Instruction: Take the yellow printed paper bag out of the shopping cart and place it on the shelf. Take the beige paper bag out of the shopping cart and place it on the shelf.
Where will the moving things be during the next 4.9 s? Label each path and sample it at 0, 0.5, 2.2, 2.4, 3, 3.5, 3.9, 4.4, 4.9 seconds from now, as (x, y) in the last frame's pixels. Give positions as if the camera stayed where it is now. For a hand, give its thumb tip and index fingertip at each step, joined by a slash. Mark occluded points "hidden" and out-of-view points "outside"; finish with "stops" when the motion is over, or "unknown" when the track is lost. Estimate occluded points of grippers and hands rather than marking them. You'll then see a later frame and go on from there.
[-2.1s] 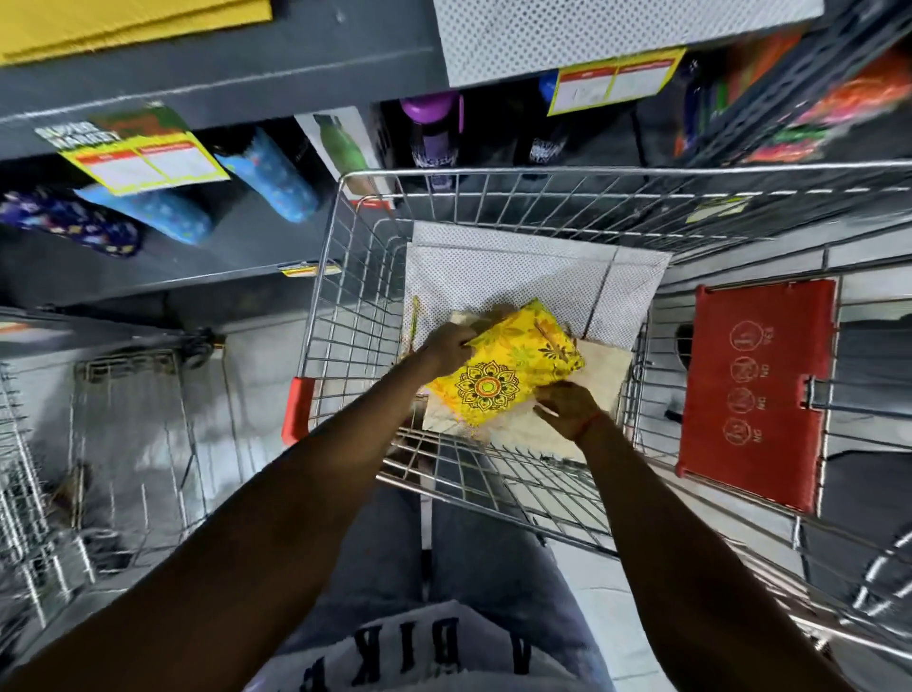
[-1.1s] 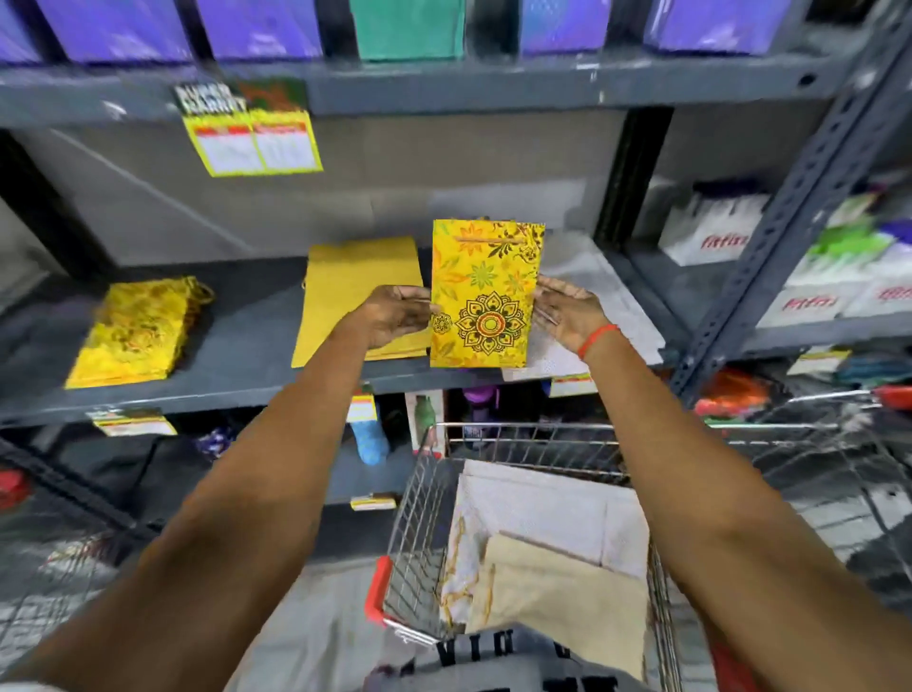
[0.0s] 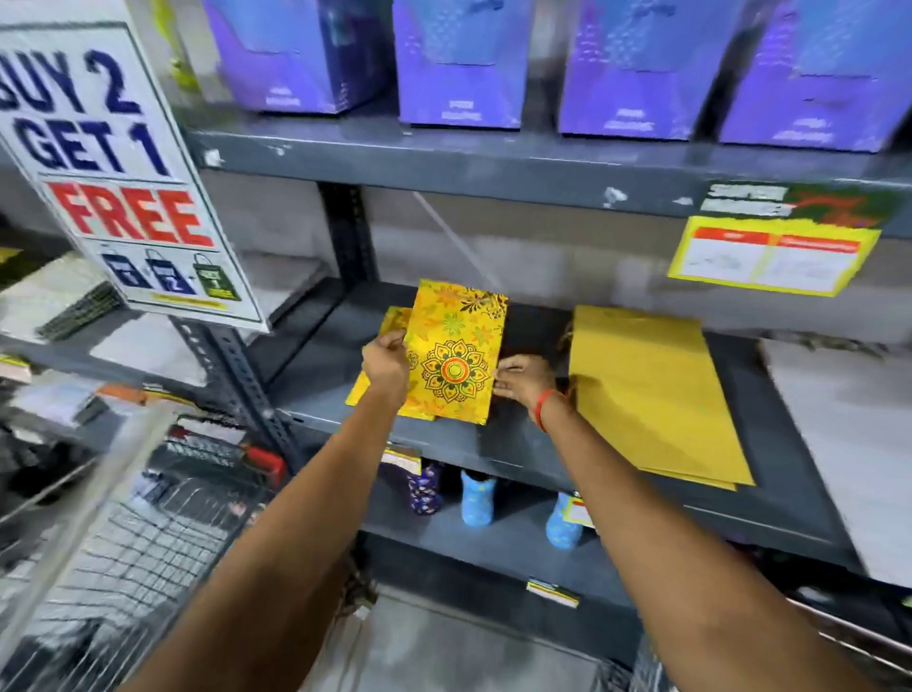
yellow printed paper bag: (455, 352) (415, 361) hidden hidden hidden (395, 349) stops
beige paper bag: hidden hidden outside outside outside outside (874, 490) (685, 379) (658, 389)
left hand: (398, 354)/(415, 344) (361, 350)/(377, 353) unknown
right hand: (496, 380)/(494, 375) (444, 373)/(445, 376) outside outside outside outside outside (746, 390)/(763, 374) (711, 413)/(734, 381)

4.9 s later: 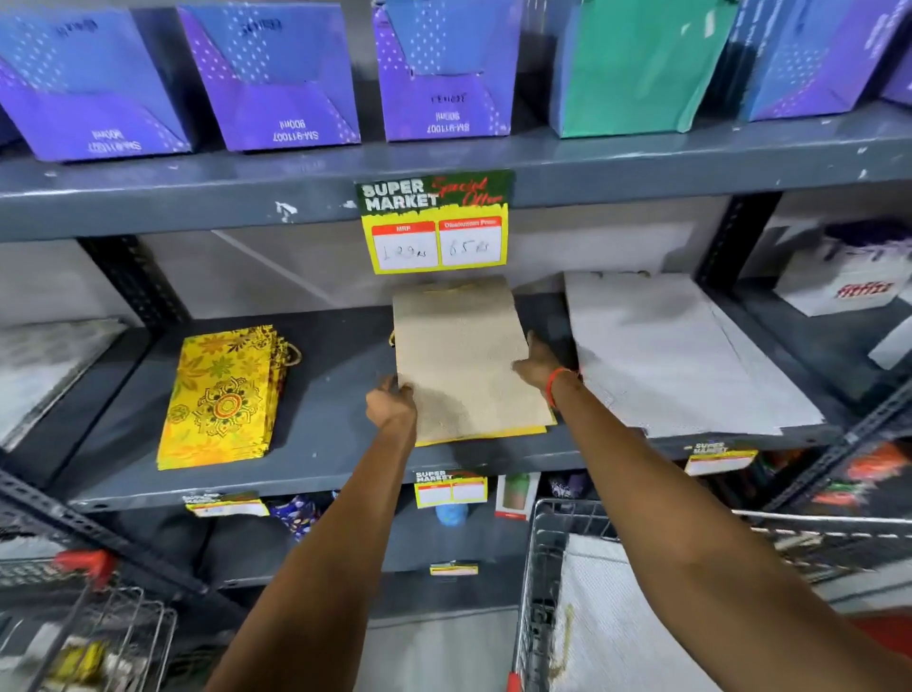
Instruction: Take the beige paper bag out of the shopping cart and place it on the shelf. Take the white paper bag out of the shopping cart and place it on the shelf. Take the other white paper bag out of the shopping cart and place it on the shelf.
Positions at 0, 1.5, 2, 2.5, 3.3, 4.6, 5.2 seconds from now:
white paper bag: (627, 628) (676, 643) (689, 585) (729, 451) (672, 359) (669, 377) (669, 377)
white paper bag: hidden outside outside outside outside (674, 619) (694, 651)
left hand: (400, 385)/(400, 377) outside (579, 624)/(597, 619) (614, 492)/(628, 488) (599, 350)/(590, 339) outside outside
right hand: (517, 367)/(533, 333) (689, 594)/(688, 558) (763, 575)/(766, 563) (810, 476)/(840, 476) (770, 407)/(764, 394) (682, 566)/(678, 550) (715, 614)/(709, 601)

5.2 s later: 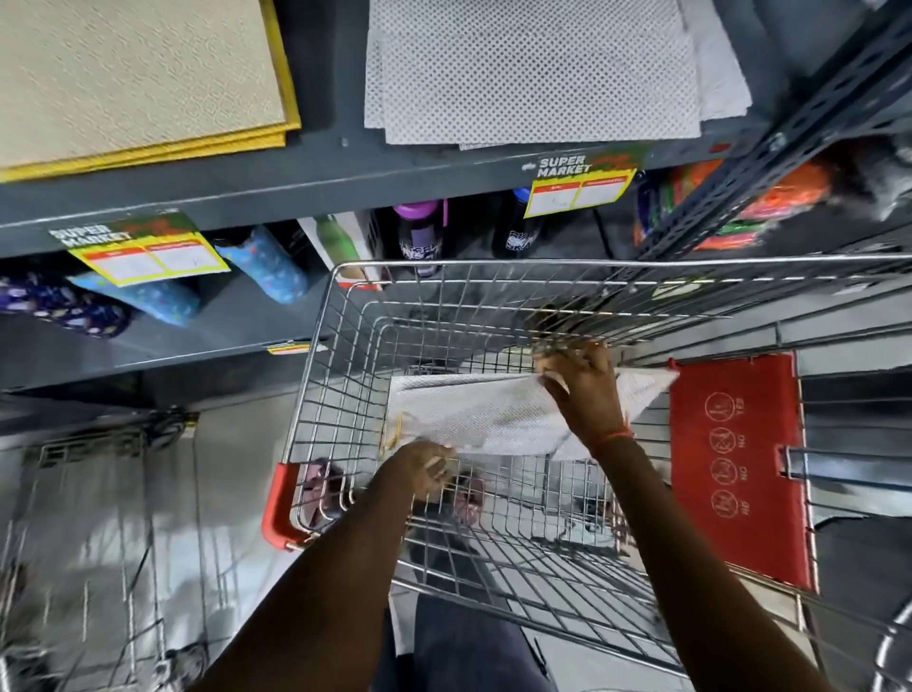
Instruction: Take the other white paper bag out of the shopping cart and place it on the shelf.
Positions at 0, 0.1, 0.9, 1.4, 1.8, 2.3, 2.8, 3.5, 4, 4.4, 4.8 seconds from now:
white paper bag: (516, 414) (527, 408) (557, 74) outside outside outside outside outside outside outside outside
left hand: (454, 458)/(450, 453) (450, 454)/(451, 450) (326, 143)/(338, 111) outside outside (397, 27)/(382, 25) (455, 59)/(456, 37) (485, 133)/(466, 86) (495, 147)/(461, 86) (495, 146)/(463, 96) (501, 150)/(452, 104)
right hand: (546, 378)/(545, 365) (556, 391)/(553, 381) (684, 179)/(716, 174) outside outside (659, 51)/(694, 30) (721, 28)/(730, 52) (682, 127)/(739, 25) (692, 133)/(740, 33) (695, 131)/(746, 33) (698, 131)/(746, 51)

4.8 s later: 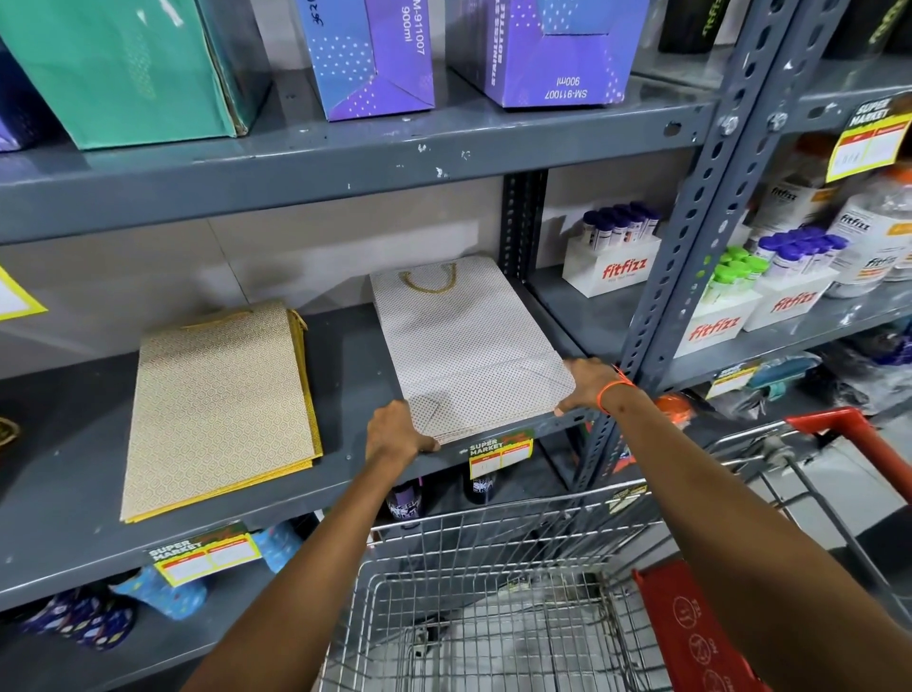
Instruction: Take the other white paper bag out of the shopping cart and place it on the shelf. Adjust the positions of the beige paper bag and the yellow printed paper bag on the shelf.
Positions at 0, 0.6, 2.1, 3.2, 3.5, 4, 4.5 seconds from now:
left hand: (443, 446)/(412, 423) (366, 447)/(339, 418) (146, 530)/(140, 494) outside outside outside outside
right hand: (556, 416)/(569, 370) (429, 421)/(438, 386) (279, 486)/(302, 440) outside outside outside outside

